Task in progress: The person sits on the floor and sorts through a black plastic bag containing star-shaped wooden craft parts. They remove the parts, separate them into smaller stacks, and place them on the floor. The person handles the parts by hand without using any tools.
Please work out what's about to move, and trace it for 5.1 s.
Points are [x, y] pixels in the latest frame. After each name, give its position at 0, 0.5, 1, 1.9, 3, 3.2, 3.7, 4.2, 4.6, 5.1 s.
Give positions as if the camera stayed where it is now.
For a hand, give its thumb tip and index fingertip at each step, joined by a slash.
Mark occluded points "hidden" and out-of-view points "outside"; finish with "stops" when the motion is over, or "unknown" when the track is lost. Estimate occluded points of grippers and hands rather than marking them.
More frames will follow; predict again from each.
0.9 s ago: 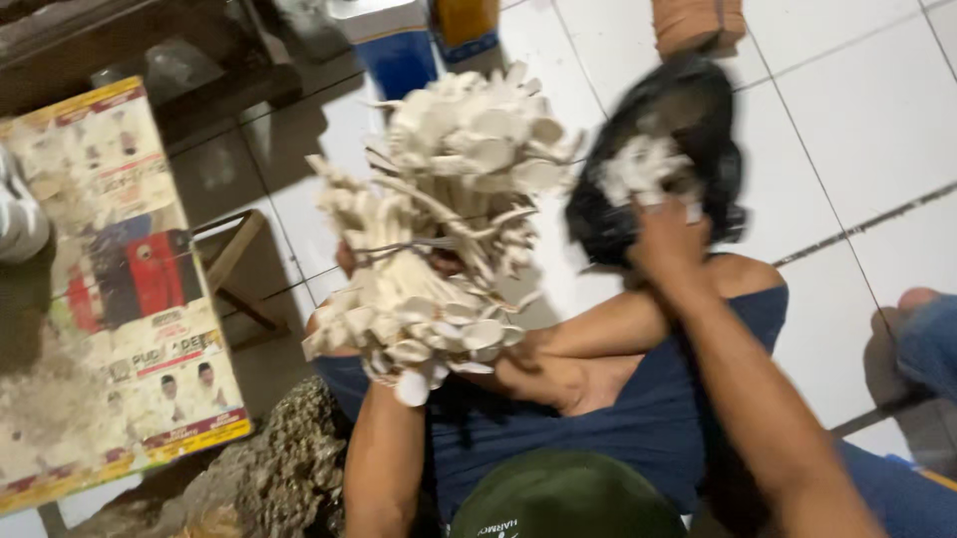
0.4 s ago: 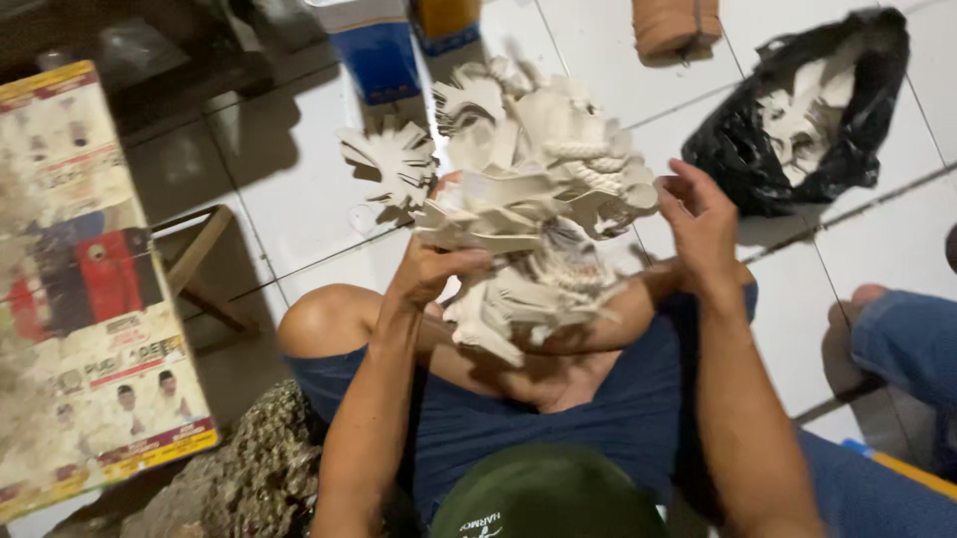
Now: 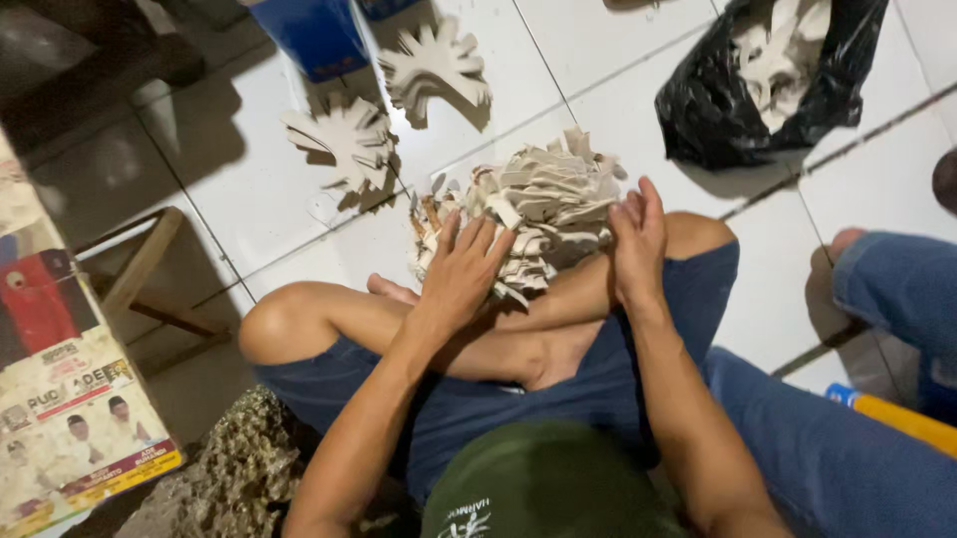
left hand: [495, 284]/[513, 223] [516, 284]/[498, 255] [530, 263]/[498, 244] [514, 237]/[501, 220] [496, 220]/[501, 219] [503, 229]/[509, 222] [501, 239]/[509, 231] [506, 239]/[513, 228] [505, 229]/[514, 216] [512, 233]/[514, 229]
right hand: [620, 210]/[641, 182] [545, 236]/[526, 218] [521, 249]/[510, 249] [531, 225]/[524, 208] [528, 224]/[523, 229] [536, 231]/[530, 237] [517, 230]/[518, 230] [544, 215]/[545, 215] [513, 234]/[523, 243] [533, 223]/[533, 238]

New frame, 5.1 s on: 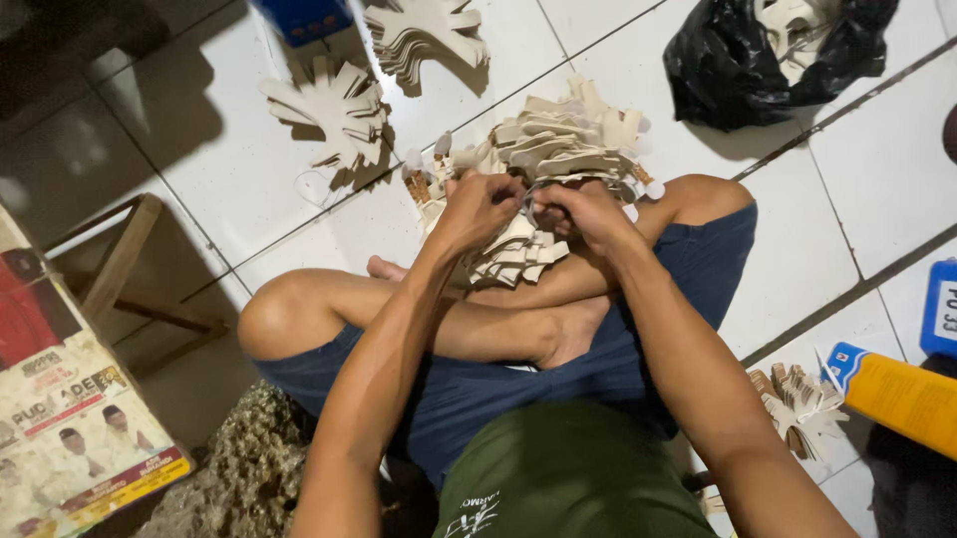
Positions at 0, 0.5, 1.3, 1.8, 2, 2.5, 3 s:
large tied bundle of cream star-shaped parts: [535, 179] [515, 176] [558, 204] [581, 195] stops
left hand: [519, 204]/[520, 199] [518, 198]/[514, 194] [613, 59]/[595, 86] outside outside outside outside
right hand: [540, 192]/[541, 208] [517, 195]/[523, 202] outside unknown

